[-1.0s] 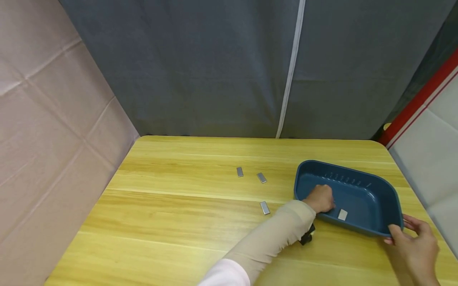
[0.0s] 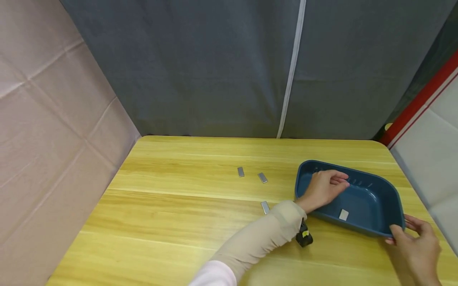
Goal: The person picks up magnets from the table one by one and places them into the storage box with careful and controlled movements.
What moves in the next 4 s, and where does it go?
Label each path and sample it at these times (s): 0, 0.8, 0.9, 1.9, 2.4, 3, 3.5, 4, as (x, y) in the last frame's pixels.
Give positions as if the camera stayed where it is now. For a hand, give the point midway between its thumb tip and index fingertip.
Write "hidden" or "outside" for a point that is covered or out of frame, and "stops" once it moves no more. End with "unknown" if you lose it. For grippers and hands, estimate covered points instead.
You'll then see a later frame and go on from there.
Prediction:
left hand: (351, 183) (329, 178) (327, 176) (294, 173) (280, 171) (270, 169) (260, 170) (252, 169)

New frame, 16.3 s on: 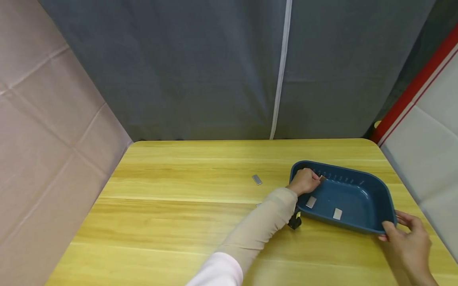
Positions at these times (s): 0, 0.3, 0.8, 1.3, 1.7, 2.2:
small silver rectangular magnet: (321, 178) (318, 178) (316, 179) (315, 184) stops

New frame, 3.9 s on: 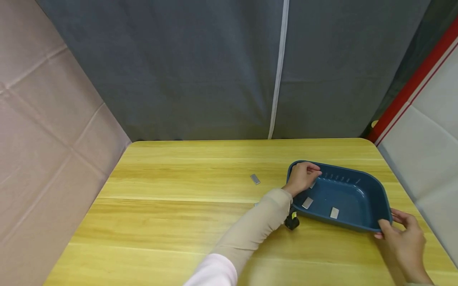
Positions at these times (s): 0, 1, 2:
left hand: (323, 173) (318, 167) (303, 164)

